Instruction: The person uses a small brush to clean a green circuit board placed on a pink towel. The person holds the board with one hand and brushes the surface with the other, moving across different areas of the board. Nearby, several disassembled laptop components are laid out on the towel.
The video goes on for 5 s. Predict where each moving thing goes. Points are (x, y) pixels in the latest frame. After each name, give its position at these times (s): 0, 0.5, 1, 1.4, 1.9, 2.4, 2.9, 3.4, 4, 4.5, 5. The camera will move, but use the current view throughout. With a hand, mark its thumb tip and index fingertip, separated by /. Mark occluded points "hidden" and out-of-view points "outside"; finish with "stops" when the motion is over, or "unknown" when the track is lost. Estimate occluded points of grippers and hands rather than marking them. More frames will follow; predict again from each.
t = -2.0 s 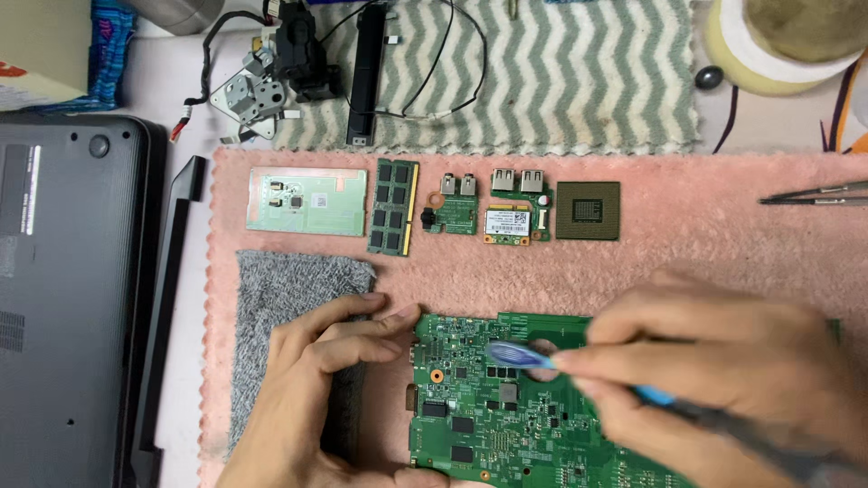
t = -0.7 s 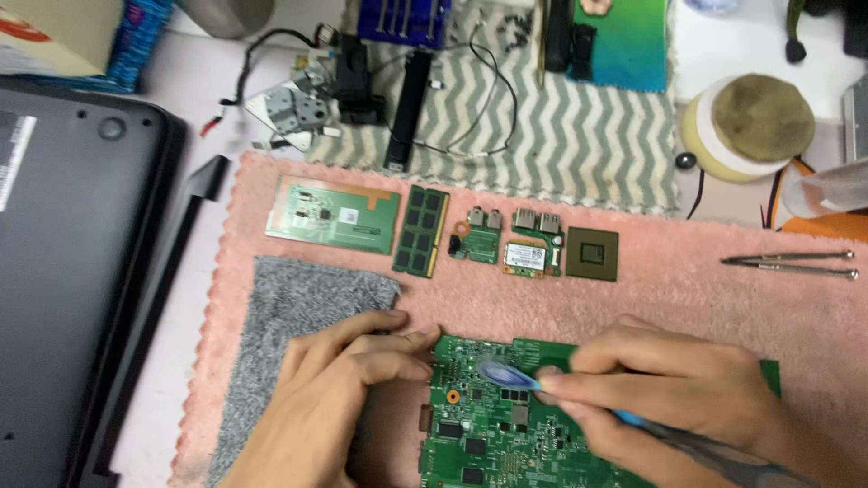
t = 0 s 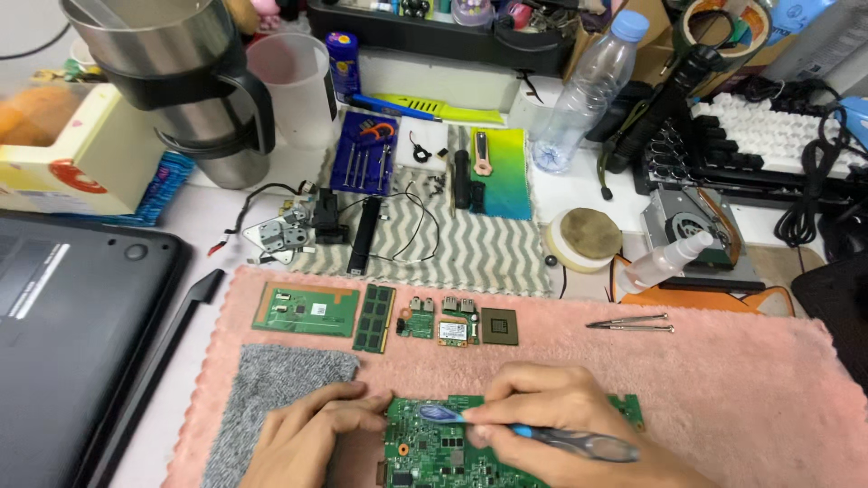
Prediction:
blue and gray toothbrush: (529, 432) (498, 430) (524, 405) (517, 407) (518, 405) (516, 410) (531, 425) (536, 433) (547, 431) (540, 443) (513, 450)
left hand: outside/(386, 424) outside/(381, 420) outside/(375, 407) outside/(375, 418) outside/(374, 408) outside/(371, 405) outside/(374, 407) outside/(375, 406) outside/(380, 395) outside/(379, 394) outside/(392, 385)
right hand: (474, 427)/(455, 417) (444, 432)/(427, 425) (472, 416)/(447, 403) (465, 415)/(445, 407) (455, 412)/(440, 404) (454, 420)/(438, 407) (471, 434)/(456, 421) (480, 445)/(459, 423) (489, 443)/(469, 427) (481, 451)/(460, 438) (457, 467)/(445, 454)

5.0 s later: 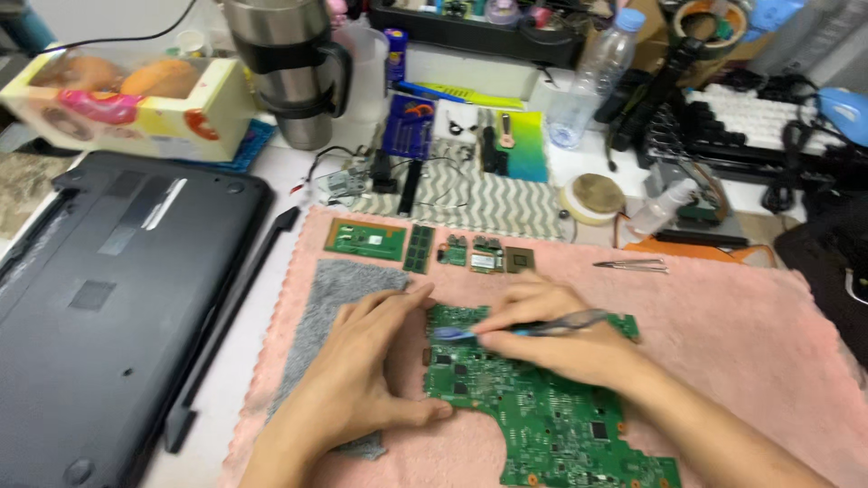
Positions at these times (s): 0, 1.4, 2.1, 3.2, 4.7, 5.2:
blue and gray toothbrush: (525, 329) (525, 334) (541, 335) (541, 337) (528, 322) (520, 305)
left hand: (441, 419)/(431, 285) (443, 422)/(424, 284) (443, 420)/(429, 291) (443, 420)/(440, 329) (442, 419)/(428, 291) (444, 418)/(427, 287)
right hand: (482, 343)/(472, 336) (484, 346)/(475, 344) (501, 348)/(490, 343) (499, 347)/(488, 343) (487, 328)/(476, 327) (481, 310)/(471, 313)

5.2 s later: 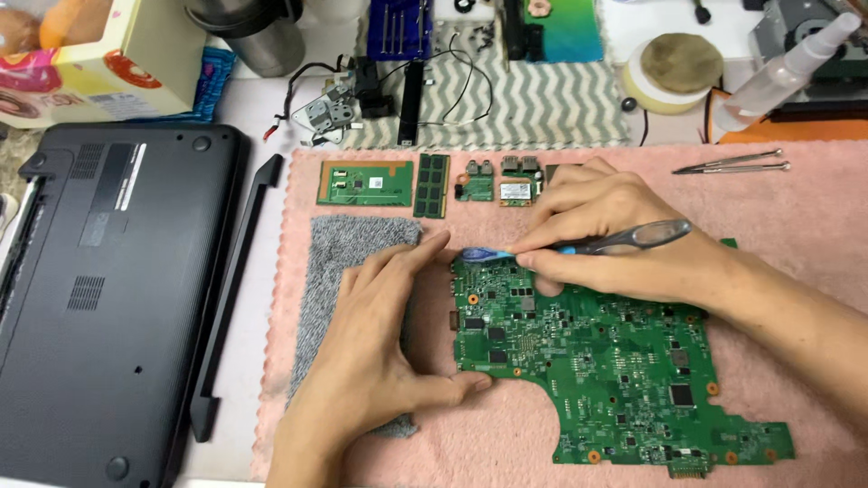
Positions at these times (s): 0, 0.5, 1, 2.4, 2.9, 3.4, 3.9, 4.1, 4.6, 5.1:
blue and gray toothbrush: (574, 249) (576, 296) (568, 269) (562, 263) (580, 315) (594, 275) (587, 286) (596, 289) (624, 254) (639, 276)
left hand: (482, 393)/(447, 237) (482, 394)/(444, 235) (480, 392)/(444, 238) (482, 394)/(446, 238) (482, 393)/(445, 236) (484, 394)/(444, 238) (490, 376)/(446, 246) (489, 372)/(446, 247) (490, 385)/(444, 248) (485, 397)/(443, 254)
right hand: (521, 260)/(508, 264) (523, 310)/(504, 310) (513, 286)/(500, 279) (508, 277)/(495, 270) (523, 320)/(504, 319) (540, 278)/(522, 281) (549, 294)/(528, 294) (546, 294)/(534, 290) (566, 251)/(550, 252) (577, 276)/(579, 292)

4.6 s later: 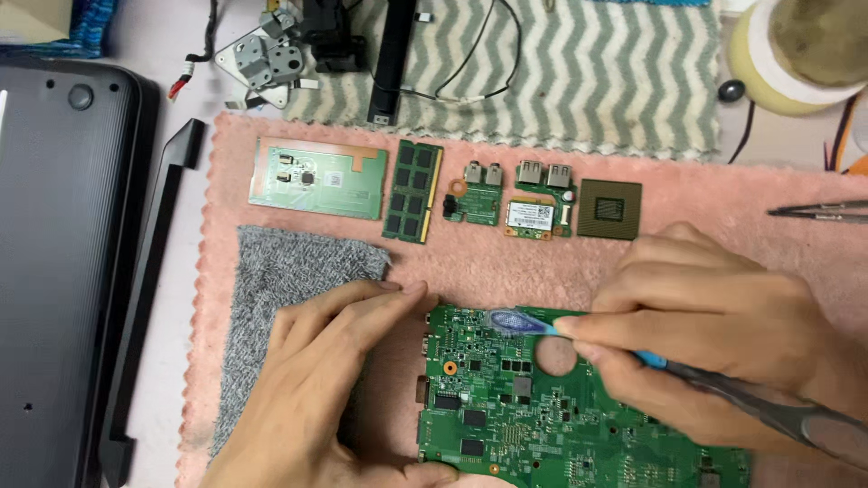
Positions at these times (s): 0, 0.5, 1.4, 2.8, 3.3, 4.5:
blue and gray toothbrush: (674, 369) (690, 411) (686, 472) (594, 476) (709, 463) (595, 475)
left hand: (454, 484)/(417, 288) outside/(415, 292) outside/(418, 302) outside/(419, 305) outside/(422, 313) outside/(434, 327)
right hand: (586, 334)/(563, 330) (596, 382)/(594, 404) (600, 452)/(573, 442) (485, 426)/(468, 418) (640, 441)/(607, 419) (492, 429)/(491, 425)

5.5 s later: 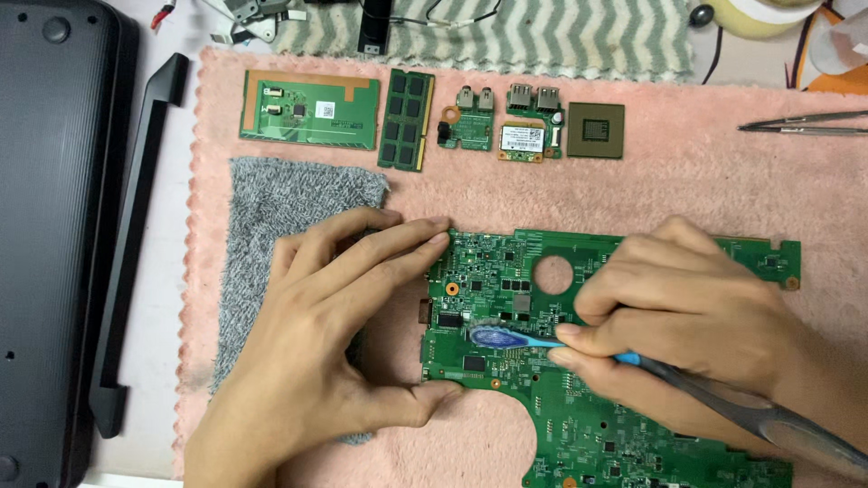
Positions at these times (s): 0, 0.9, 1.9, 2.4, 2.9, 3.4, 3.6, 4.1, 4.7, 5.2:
blue and gray toothbrush: (665, 371) (580, 377) (595, 439) (562, 482) (576, 451) (583, 469) (648, 487) (629, 470) (654, 464) (654, 466)
left hand: (462, 399)/(447, 241) (451, 406)/(436, 247) (453, 405)/(435, 246) (450, 423)/(435, 246) (455, 406)/(441, 247) (466, 387)/(454, 240) (466, 390)/(456, 242) (469, 396)/(453, 244) (457, 399)/(444, 247) (459, 405)/(443, 244)
right hand: (550, 344)/(586, 353) (470, 348)/(506, 363) (511, 398)/(556, 421) (503, 423)/(533, 467) (500, 384)/(534, 413) (512, 396)/(548, 432) (566, 407)/(603, 453) (553, 401)/(612, 448) (580, 418)/(611, 445) (590, 427)/(616, 442)

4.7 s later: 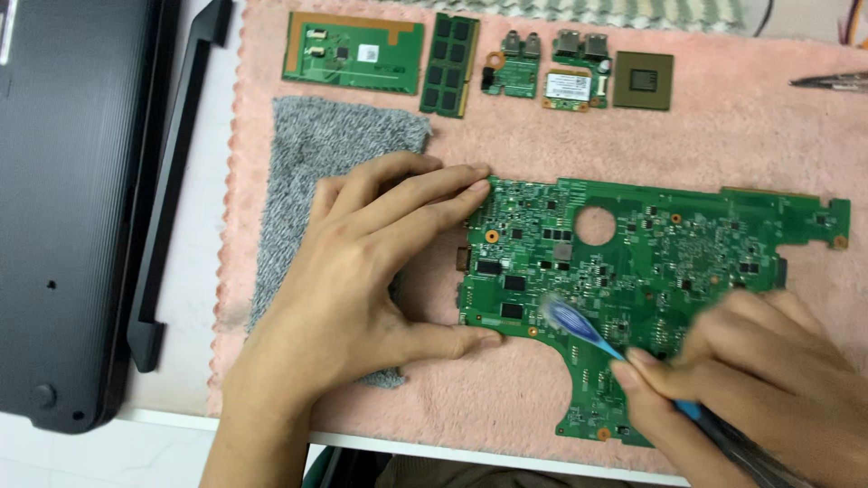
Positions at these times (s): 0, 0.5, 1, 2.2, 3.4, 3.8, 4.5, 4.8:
blue and gray toothbrush: (694, 412) (693, 415) (645, 404) (594, 447) outside (645, 473) (678, 451) (701, 472)
left hand: (493, 344)/(486, 190) (495, 349)/(485, 186) (496, 345)/(488, 190) (497, 351)/(496, 189) (491, 355)/(490, 199) (497, 357)/(498, 198) (495, 354)/(494, 202) (494, 360)/(493, 209)
right hand: (616, 369)/(648, 395) (625, 379)/(653, 392) (585, 364)/(602, 371) (557, 399)/(541, 335) (580, 421)/(561, 387) (589, 394)/(569, 346) (599, 376)/(571, 348) (624, 393)/(585, 347)

